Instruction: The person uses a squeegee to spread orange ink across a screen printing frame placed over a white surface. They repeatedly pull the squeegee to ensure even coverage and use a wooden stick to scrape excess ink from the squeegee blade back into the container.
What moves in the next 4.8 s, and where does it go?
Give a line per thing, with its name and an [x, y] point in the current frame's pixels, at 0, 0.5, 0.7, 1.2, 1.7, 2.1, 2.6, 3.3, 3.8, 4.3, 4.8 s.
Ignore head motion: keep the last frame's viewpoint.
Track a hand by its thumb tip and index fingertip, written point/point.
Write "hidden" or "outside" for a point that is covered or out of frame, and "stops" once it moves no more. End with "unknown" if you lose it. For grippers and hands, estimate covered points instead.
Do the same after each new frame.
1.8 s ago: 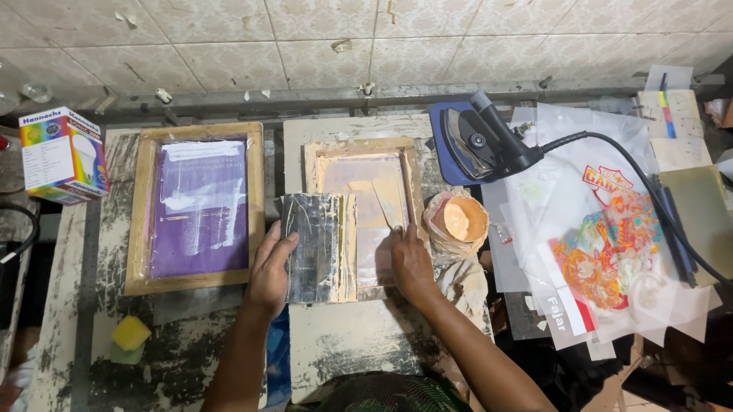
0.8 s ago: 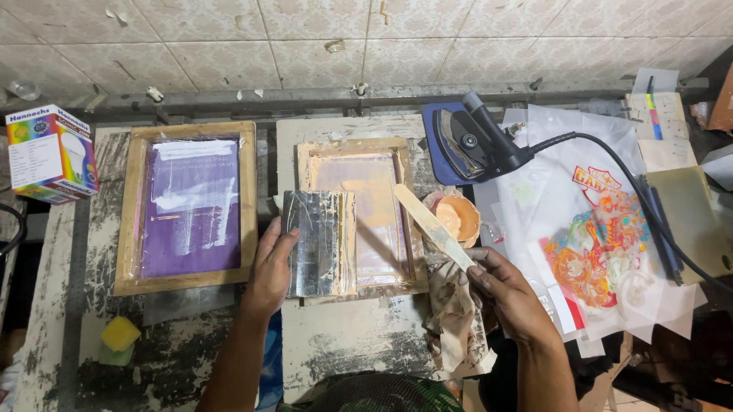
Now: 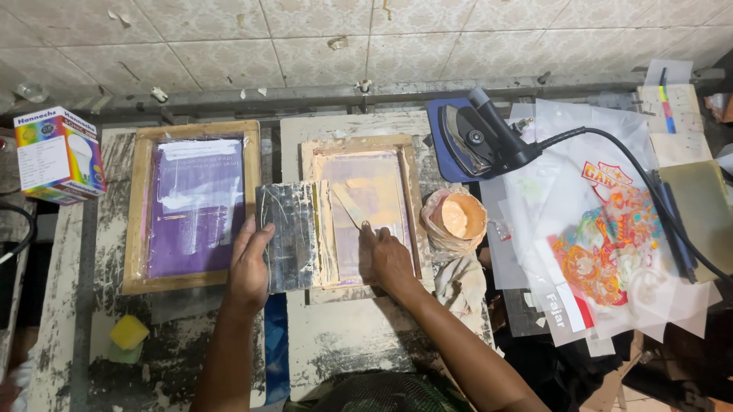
metal-handled squeegee: [297, 236] [293, 233] [301, 233] [321, 225] [336, 232] [341, 244] [336, 255] [300, 248] [301, 238] [296, 229] [318, 236]
flat wooden stick: [355, 217] [367, 229] [407, 223] [414, 273] [420, 252] [432, 239] [435, 223] [389, 219] [375, 214] [410, 222] [452, 230]
left hand: [263, 232]/[253, 217] [263, 228]/[250, 212] [275, 227]/[260, 214] [296, 212]/[278, 197] [312, 227]/[305, 203] [315, 234]/[303, 211] [317, 243]/[305, 216] [274, 239]/[257, 219] [272, 230]/[256, 209] [280, 227]/[311, 215] [324, 238]/[364, 232]
right hand: [376, 254]/[365, 230] [396, 274]/[386, 250] [435, 259]/[424, 237] [457, 286]/[440, 274] [457, 267]/[439, 256] [463, 255]/[446, 243] [461, 240]/[449, 228] [416, 244]/[406, 230] [401, 254]/[394, 244] [437, 265]/[426, 243] [478, 266]/[468, 246]

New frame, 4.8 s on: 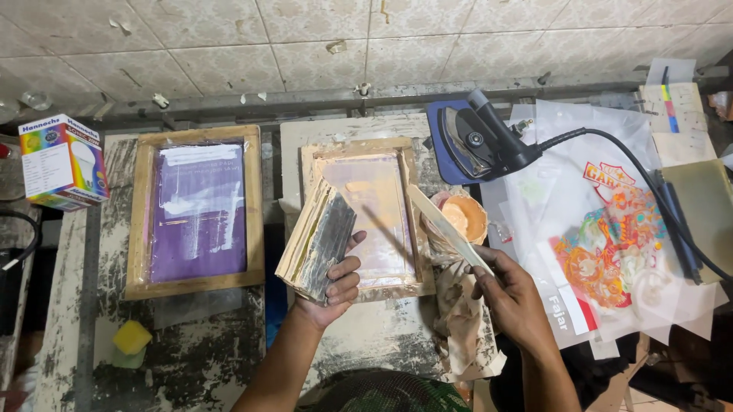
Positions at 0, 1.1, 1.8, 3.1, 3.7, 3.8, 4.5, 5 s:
metal-handled squeegee: [317, 240] [327, 234] [322, 230] [326, 242] [337, 262] [338, 263] [342, 279] [300, 274]
flat wooden stick: [451, 232] [467, 267] [450, 291] [447, 278] [453, 254] [453, 250] [451, 217] [413, 208]
left hand: [323, 242]/[363, 235] [310, 253]/[310, 244] [302, 244]/[303, 244] [305, 265]/[304, 260] [310, 285]/[313, 280] [314, 286]/[315, 283] [316, 300]/[319, 300] [283, 304]/[273, 292]
right hand: [477, 268]/[467, 249] [503, 287]/[497, 278] [488, 306]/[481, 294] [487, 291]/[479, 279] [492, 271]/[486, 259] [493, 266]/[488, 253] [486, 235]/[485, 228] [431, 231]/[434, 215]

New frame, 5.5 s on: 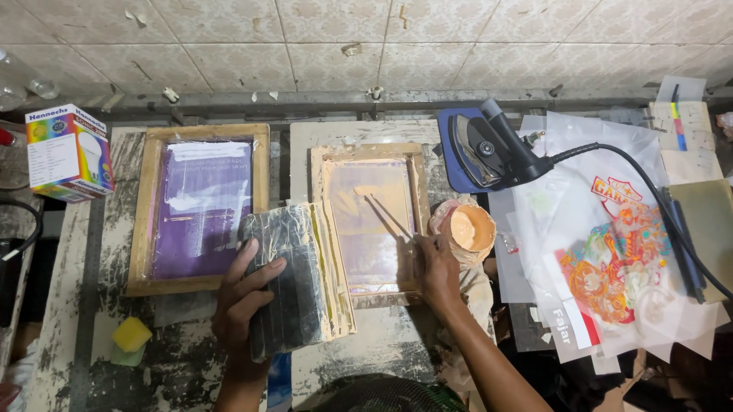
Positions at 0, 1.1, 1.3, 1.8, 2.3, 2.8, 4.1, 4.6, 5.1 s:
metal-handled squeegee: [297, 277] [313, 271] [312, 265] [337, 250] [371, 271] [371, 208] [368, 185] [373, 218] [365, 246]
flat wooden stick: [397, 225] [405, 244] [450, 250] [475, 249] stops
left hand: [277, 309]/[270, 298] [292, 298]/[284, 288] [310, 283]/[285, 275] [339, 269]/[316, 244] [358, 264]/[365, 271] [351, 267]/[339, 266] [344, 266]/[336, 268] [344, 266]/[336, 269] [337, 265]/[335, 266]
right hand: [420, 253]/[417, 234] [414, 273]/[419, 276] [477, 298]/[471, 273] [482, 265]/[479, 262] [396, 308]/[367, 269] [379, 235]/[388, 223] [385, 194]/[384, 197] [389, 237]/[389, 231] [383, 260]/[385, 255]

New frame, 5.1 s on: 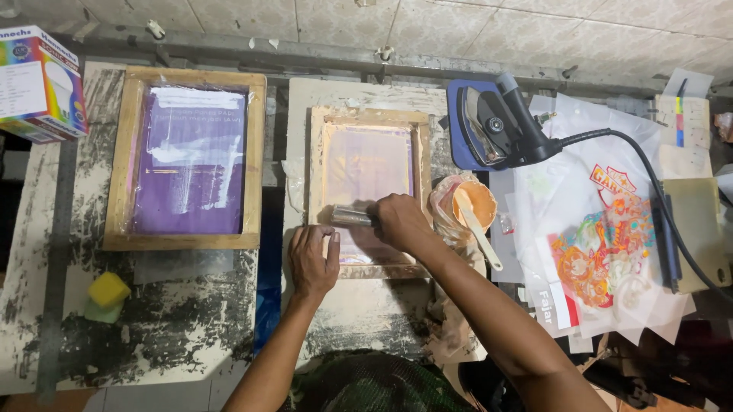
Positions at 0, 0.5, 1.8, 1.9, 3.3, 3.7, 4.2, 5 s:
metal-handled squeegee: [362, 216] [377, 150] [361, 185] [367, 196] [371, 167] [372, 187] [360, 190] [370, 164]
right hand: [380, 232]/[383, 228] [396, 167]/[396, 162] [381, 198]/[380, 196] [388, 206]/[388, 200] [385, 176]/[386, 177] [384, 191]/[388, 192] [378, 204]/[379, 202] [382, 174]/[382, 175]

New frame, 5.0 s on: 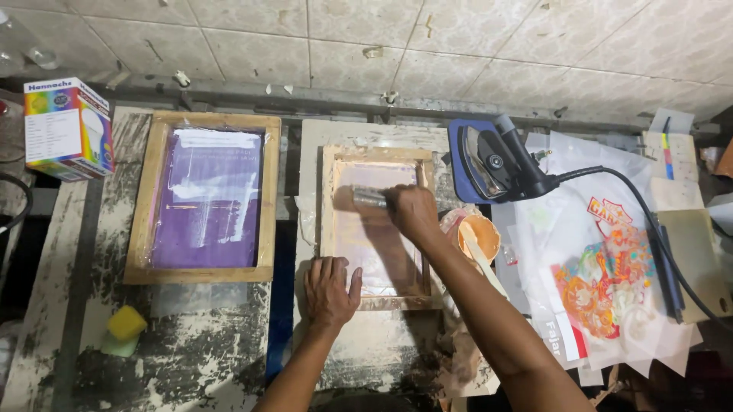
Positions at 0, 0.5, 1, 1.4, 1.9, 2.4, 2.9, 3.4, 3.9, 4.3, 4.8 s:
metal-handled squeegee: [380, 199] [375, 227] [372, 221] [367, 188] [377, 214] [378, 215] [371, 220] [373, 206] [373, 186] [375, 236] [373, 235]
right hand: [391, 209]/[391, 210] [388, 239]/[388, 236] [378, 232]/[378, 228] [380, 201]/[380, 195] [393, 228]/[395, 224] [391, 223]/[391, 221] [385, 217]/[381, 220] [372, 216]/[377, 210] [388, 192]/[382, 192] [393, 247]/[395, 242] [390, 226]/[386, 241]

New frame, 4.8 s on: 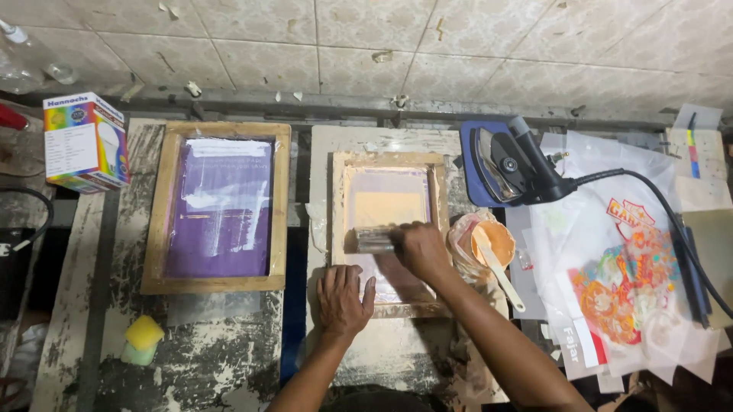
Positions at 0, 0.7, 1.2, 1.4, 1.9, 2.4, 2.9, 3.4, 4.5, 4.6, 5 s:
metal-handled squeegee: [385, 240] [387, 244] [388, 240] [386, 205] [387, 240] [390, 233] [385, 202] [391, 211] [391, 242] [393, 216] [391, 234]
left hand: [372, 279]/[362, 275] [373, 280]/[360, 272] [375, 281]/[362, 273] [373, 280]/[360, 274] [373, 279]/[361, 274] [377, 280]/[362, 273] [373, 281]/[359, 274] [374, 281]/[360, 274] [330, 241]/[332, 236] stops
right hand: [401, 232]/[398, 246] [407, 246]/[408, 253] [403, 245]/[400, 248] [406, 197]/[391, 196] [401, 242]/[397, 245] [395, 240]/[391, 238] [399, 204]/[397, 206] [401, 205]/[399, 214] [407, 251]/[409, 245] [405, 230]/[405, 225] [404, 243]/[404, 240]

